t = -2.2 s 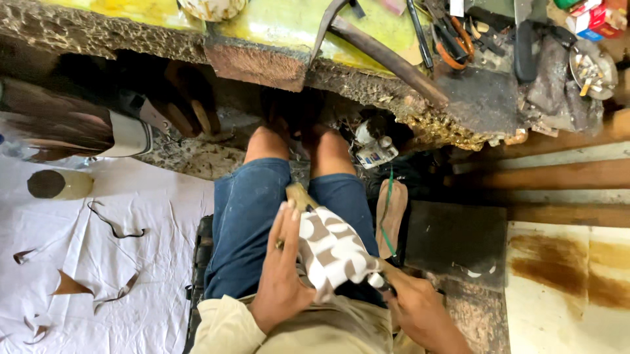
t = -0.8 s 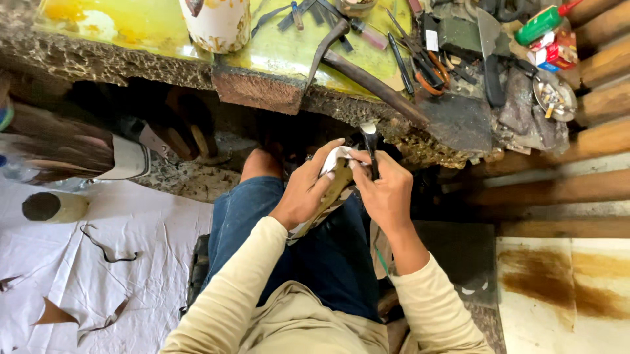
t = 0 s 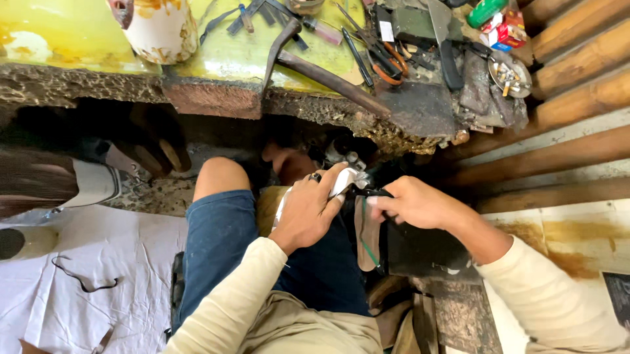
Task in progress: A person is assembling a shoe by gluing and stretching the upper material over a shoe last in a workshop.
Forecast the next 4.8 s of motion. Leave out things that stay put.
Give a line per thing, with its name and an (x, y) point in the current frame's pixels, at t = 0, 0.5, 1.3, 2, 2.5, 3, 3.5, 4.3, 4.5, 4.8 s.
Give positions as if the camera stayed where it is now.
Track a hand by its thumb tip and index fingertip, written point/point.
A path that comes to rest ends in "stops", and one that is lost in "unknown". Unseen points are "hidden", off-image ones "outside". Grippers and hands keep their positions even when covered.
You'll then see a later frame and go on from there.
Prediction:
shoe last with brown-and-white patterned upper: (310, 197) (326, 195) (329, 219) (307, 192) (294, 181) (309, 182) (301, 180) (300, 187) (298, 191) (296, 186)
black lasting pliers: (370, 193) (374, 203) (388, 241) (361, 194) (325, 168) (342, 168) (334, 171) (359, 173) (316, 139) (325, 129)
left hand: (342, 197)/(348, 164) (355, 200)/(355, 162) (308, 227)/(299, 178) (294, 195)/(293, 149) (305, 177)/(304, 134) (318, 176)/(317, 134) (314, 174)/(312, 129) (309, 176)/(307, 135) (303, 174)/(305, 131) (307, 171)/(306, 131)
right hand: (368, 200)/(370, 216) (366, 209)/(366, 228) (376, 239)/(377, 253) (352, 195)/(361, 219) (314, 168)/(316, 192) (345, 175)/(353, 181) (328, 172)/(340, 172) (339, 184)/(345, 203) (309, 148)/(323, 154) (315, 145)/(315, 140)

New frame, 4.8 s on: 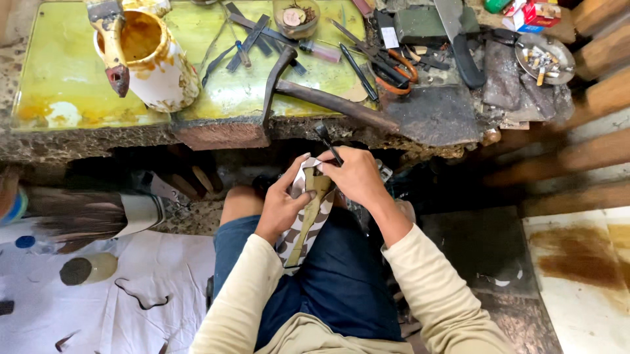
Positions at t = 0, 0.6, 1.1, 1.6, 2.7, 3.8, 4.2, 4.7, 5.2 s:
black lasting pliers: (332, 149) (346, 206) (342, 200) (341, 201) (366, 184) (354, 194) (360, 192) (361, 188) (354, 196)
left hand: (317, 194)/(312, 154) (318, 202)/(316, 163) (318, 203)/(317, 166) (322, 200)/(320, 164) (339, 194)/(344, 156) (327, 187)/(326, 167) (331, 190)/(332, 177) (330, 188)/(331, 178) (327, 188)/(326, 178)
right hand: (323, 167)/(322, 161) (338, 208)/(332, 225) (337, 195)/(331, 220) (328, 199)/(328, 223) (375, 195)/(383, 195) (348, 206)/(362, 205) (359, 202)/(378, 216) (358, 193)/(369, 200) (348, 205)/(361, 206)

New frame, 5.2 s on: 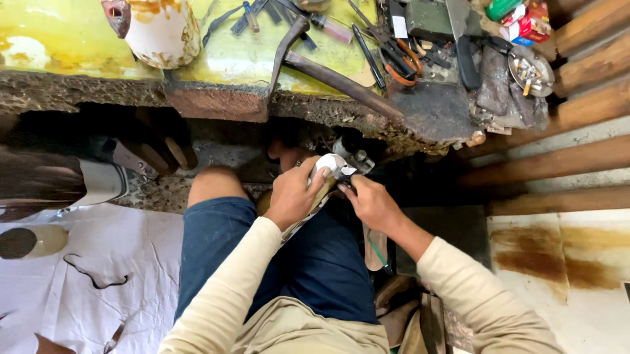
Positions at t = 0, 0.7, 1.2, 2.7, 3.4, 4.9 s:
shoe last with brown-and-white patterned upper: (311, 195) (309, 200) (314, 204) (311, 205) (312, 211) (309, 212)
black lasting pliers: (348, 183) (346, 184) (346, 190) (355, 192) (349, 200) (332, 199)
right hand: (341, 191)/(353, 193) (340, 192)/(353, 191) (344, 203)/(355, 204) (351, 194)/(343, 219) (345, 202)/(354, 226) (330, 206)/(337, 209)

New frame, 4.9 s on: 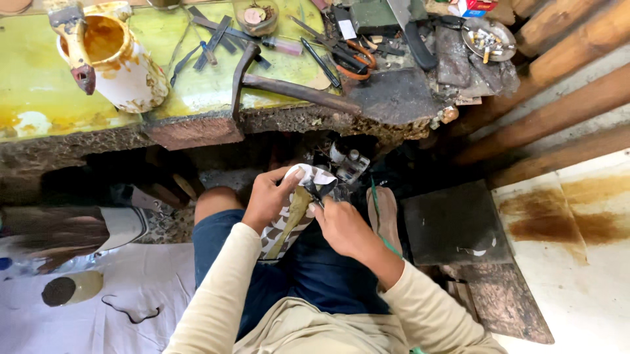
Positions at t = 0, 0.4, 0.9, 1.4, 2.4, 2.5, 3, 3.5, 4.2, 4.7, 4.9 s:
shoe last with brown-and-white patterned upper: (293, 211) (290, 209) (290, 210) (292, 207) (281, 205) (283, 206) (293, 210) (291, 202) (300, 227) stops
black lasting pliers: (317, 197) (321, 198) (320, 200) (331, 229) (342, 49) stops
cobbler's hammer with wooden handle: (289, 90) (289, 90) (289, 90) (289, 90) (341, 95) (380, 141) (361, 155) (376, 164) (356, 203) (353, 194) (351, 203)
left hand: (304, 170)/(305, 167) (303, 172)/(300, 166) (308, 178)/(308, 172) (304, 177)/(301, 169) (307, 186)/(295, 169) (311, 190)/(298, 171) (321, 190)/(307, 172) (315, 173)/(306, 164) (329, 198)/(327, 195) (327, 201)/(324, 197) (329, 194)/(324, 189)
right hand: (314, 203)/(325, 206) (312, 204)/(323, 233) (314, 210)/(337, 227) (324, 236)/(346, 249) (318, 84)/(307, 77) (364, 123)/(348, 121) (350, 170)/(358, 166) (352, 173)/(353, 164) (337, 204)/(354, 204) (333, 203)/(345, 199) (338, 202)/(347, 197)

